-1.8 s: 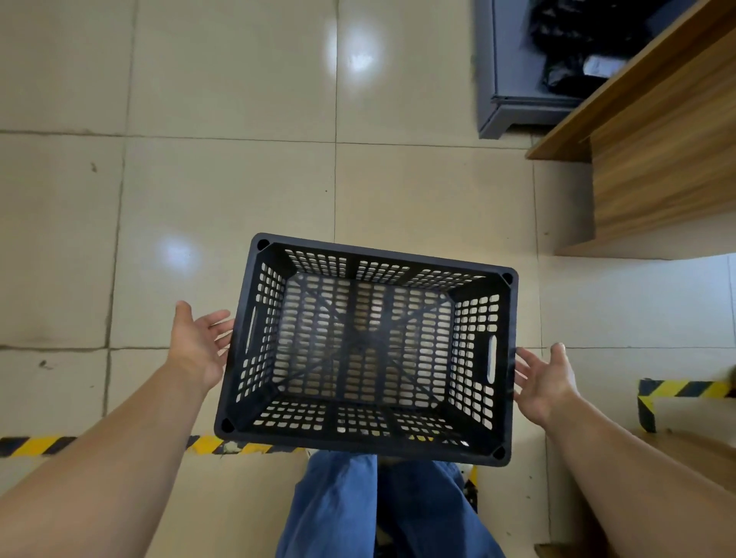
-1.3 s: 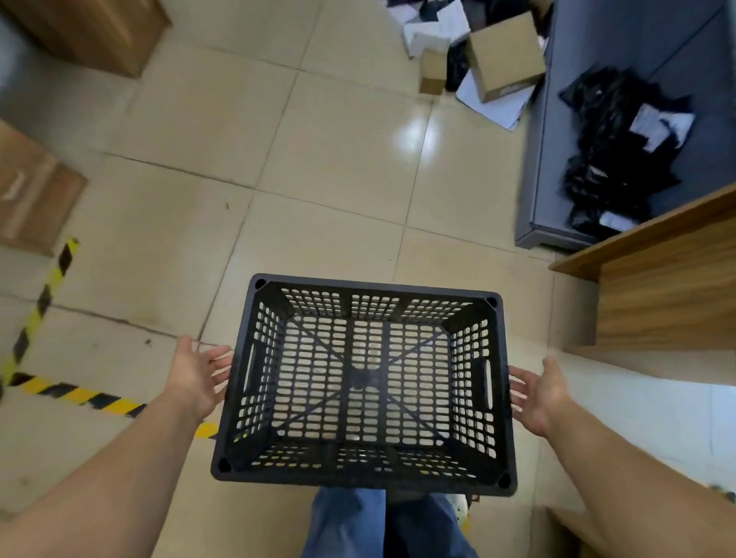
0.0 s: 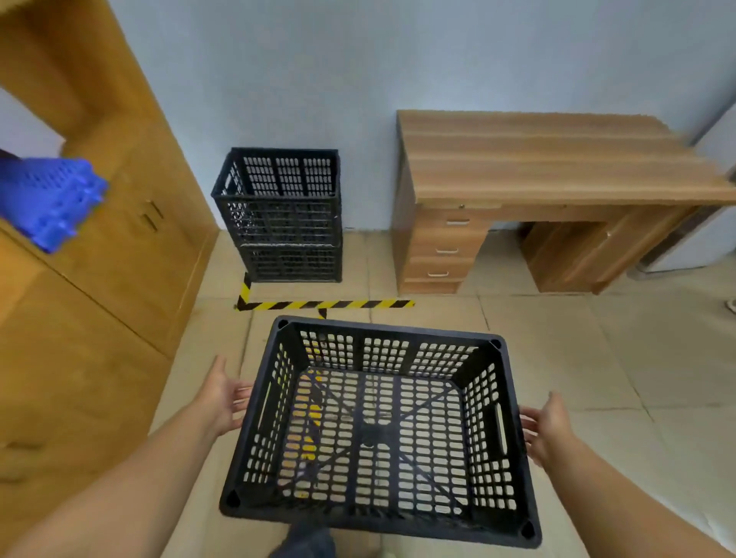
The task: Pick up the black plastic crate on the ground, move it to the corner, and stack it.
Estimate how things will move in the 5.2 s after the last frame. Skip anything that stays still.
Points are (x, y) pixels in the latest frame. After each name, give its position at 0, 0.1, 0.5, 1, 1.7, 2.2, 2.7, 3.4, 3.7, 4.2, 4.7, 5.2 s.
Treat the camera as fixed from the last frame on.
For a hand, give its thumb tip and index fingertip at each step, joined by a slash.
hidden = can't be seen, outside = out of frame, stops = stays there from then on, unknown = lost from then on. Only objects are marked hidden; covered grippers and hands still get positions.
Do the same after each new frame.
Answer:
black plastic crate: (378, 428) (364, 415) (304, 350) (266, 260) (274, 162) (266, 139) (265, 126) (270, 127) stops
left hand: (226, 355)/(262, 387) (204, 350)/(243, 380) (138, 290)/(184, 321) (101, 187)/(153, 214) (139, 76)/(183, 105) (148, 53)/(183, 83) (161, 48)/(187, 72) (178, 60)/(197, 79) (200, 101)/(189, 81) (192, 102)/(186, 78) stops
right hand: (546, 390)/(509, 412) (520, 361)/(485, 384) (430, 277)/(401, 305) (375, 190)/(349, 213) (367, 98)/(346, 111) (343, 77)/(334, 95) (333, 67)/(322, 81) (329, 70)/(322, 81) (318, 97)/(324, 99) (321, 106)/(330, 104) stops

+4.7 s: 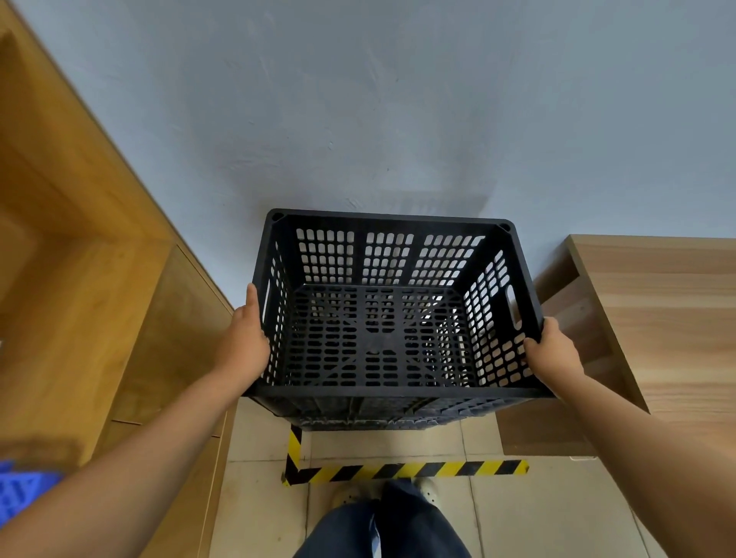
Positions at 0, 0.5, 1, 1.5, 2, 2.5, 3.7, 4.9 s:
left hand: (258, 330)/(247, 277) (257, 327)/(247, 276) (293, 334)/(273, 291) (300, 333)/(285, 310) (423, 364)/(408, 330) (365, 276)/(347, 239) (439, 253)/(443, 203) outside
right hand: (528, 338)/(537, 325) (527, 338)/(537, 326) (513, 336)/(539, 310) (514, 332)/(534, 308) (433, 353)/(446, 324) (469, 290)/(481, 257) (494, 263)/(518, 227) outside

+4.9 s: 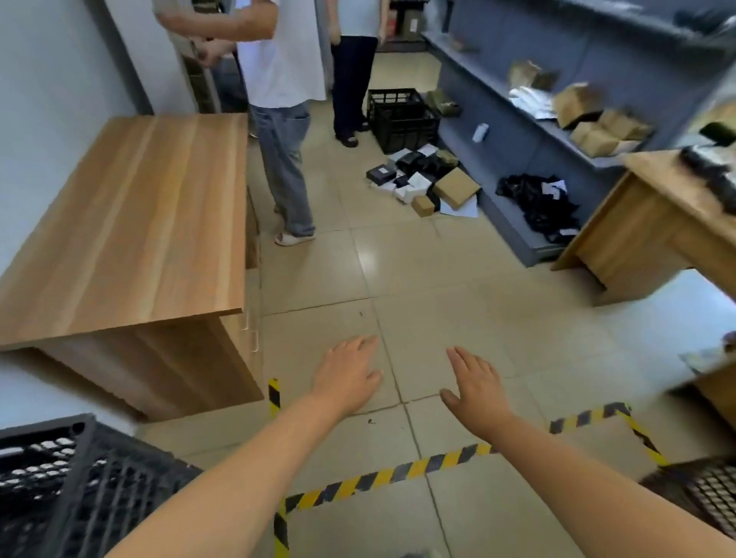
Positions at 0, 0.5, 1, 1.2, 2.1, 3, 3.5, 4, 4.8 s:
black plastic crate: (696, 497) (696, 497) (696, 497) (696, 497) (696, 497) (696, 497) (696, 497) (726, 543) outside
left hand: (381, 365)/(378, 328) (580, 371)/(574, 350) (631, 328)/(626, 320) (639, 316)/(635, 313) outside outside outside outside outside
right hand: (440, 381)/(449, 340) (687, 435)/(711, 409) outside outside outside outside outside outside outside

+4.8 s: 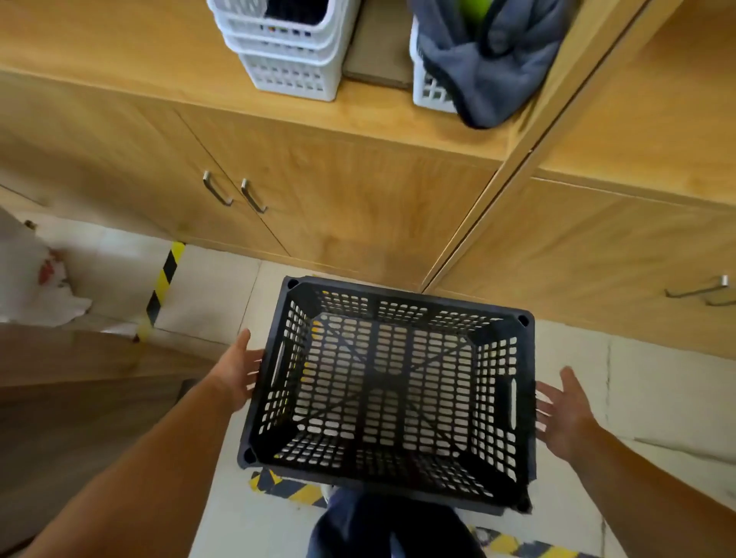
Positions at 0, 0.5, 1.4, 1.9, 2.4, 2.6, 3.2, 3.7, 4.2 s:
black plastic crate: (389, 389) (436, 447) outside outside outside hidden hidden hidden hidden
left hand: (253, 331)/(278, 358) (258, 321)/(282, 378) outside outside unknown
right hand: (560, 365)/(526, 383) outside/(695, 527) unknown

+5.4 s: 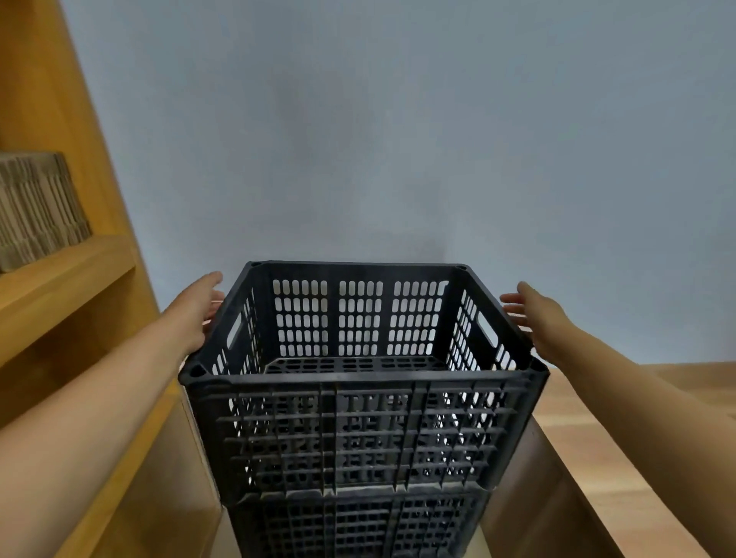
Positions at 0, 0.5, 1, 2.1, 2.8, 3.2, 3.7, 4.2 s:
left hand: (224, 274)/(239, 300) (236, 359)/(239, 349) (222, 362)/(235, 389) (302, 376)/(290, 363) (362, 393)/(350, 348) (281, 353)/(281, 342) (273, 351)/(288, 335) (279, 304)/(274, 275)
right hand: (516, 288)/(495, 305) (510, 355)/(497, 361) (489, 361)/(506, 397) (474, 362)/(479, 389) (410, 384)/(407, 344) (475, 353)/(473, 330) (476, 358)/(471, 322) (453, 320)/(464, 284)

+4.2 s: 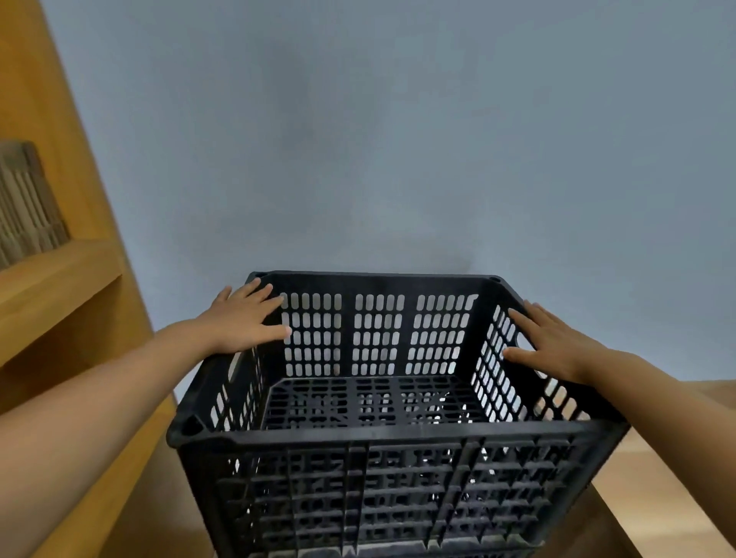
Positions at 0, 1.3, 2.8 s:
left hand: (290, 328)/(284, 292) (376, 319)/(377, 262) (503, 415)/(485, 372)
right hand: (500, 350)/(509, 305) (462, 312)/(459, 262) (559, 417)/(550, 353)

